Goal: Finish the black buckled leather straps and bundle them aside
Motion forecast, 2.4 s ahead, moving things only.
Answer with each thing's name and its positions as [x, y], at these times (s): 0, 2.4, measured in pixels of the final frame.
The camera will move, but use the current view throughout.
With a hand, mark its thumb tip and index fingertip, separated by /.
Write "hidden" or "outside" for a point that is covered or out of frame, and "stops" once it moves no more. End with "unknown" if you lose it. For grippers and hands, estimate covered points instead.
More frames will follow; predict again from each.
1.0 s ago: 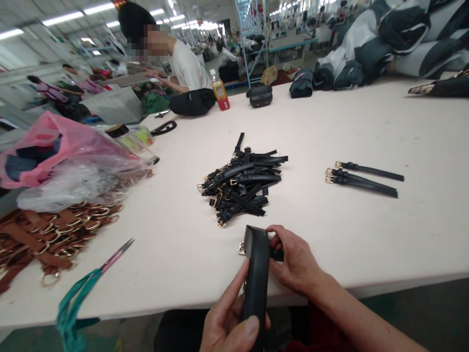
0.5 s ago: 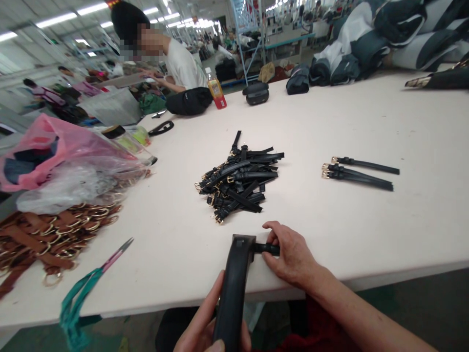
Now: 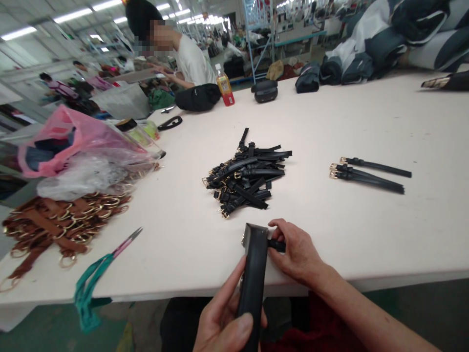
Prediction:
right hand: [274, 247]/[268, 227] [277, 250]/[276, 245]

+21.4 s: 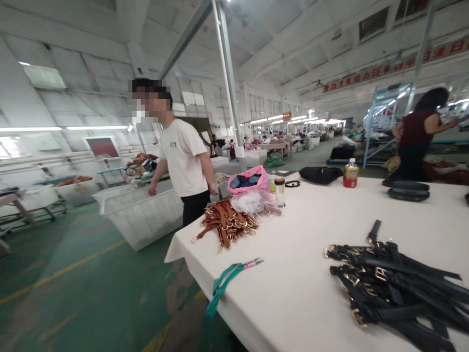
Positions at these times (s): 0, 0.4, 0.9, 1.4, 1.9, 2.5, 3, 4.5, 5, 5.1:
thread snips with teal ribbon: [247, 265] [248, 265] [267, 279] outside outside outside outside [344, 333] [336, 321] [334, 319]
left hand: [232, 298]/[233, 284] [251, 260]/[248, 252] [270, 282]/[268, 281] outside outside outside outside [348, 341]/[346, 326] unknown

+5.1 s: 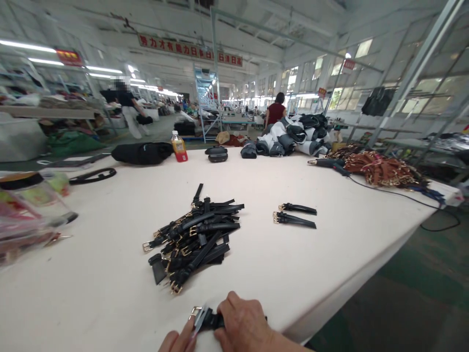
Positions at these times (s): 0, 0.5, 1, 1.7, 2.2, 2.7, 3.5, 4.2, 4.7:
thread snips with teal ribbon: [147, 339] [137, 338] [138, 346] [196, 345] [199, 341] [195, 350] [196, 351] [199, 343] [201, 343]
black buckled leather strap: [223, 320] [291, 221] [293, 217] stops
black buckled leather strap: [196, 260] [196, 260] [200, 268] [236, 312] [238, 317] [237, 315] [236, 321] [232, 320] [239, 315]
right hand: [221, 341]/[220, 320] [273, 229]/[264, 222] [194, 283]/[187, 278] [218, 320]/[216, 316] [225, 324]/[220, 313] [217, 310]/[214, 317] [208, 323]/[207, 333] [233, 350]/outside [228, 322]/[224, 316]

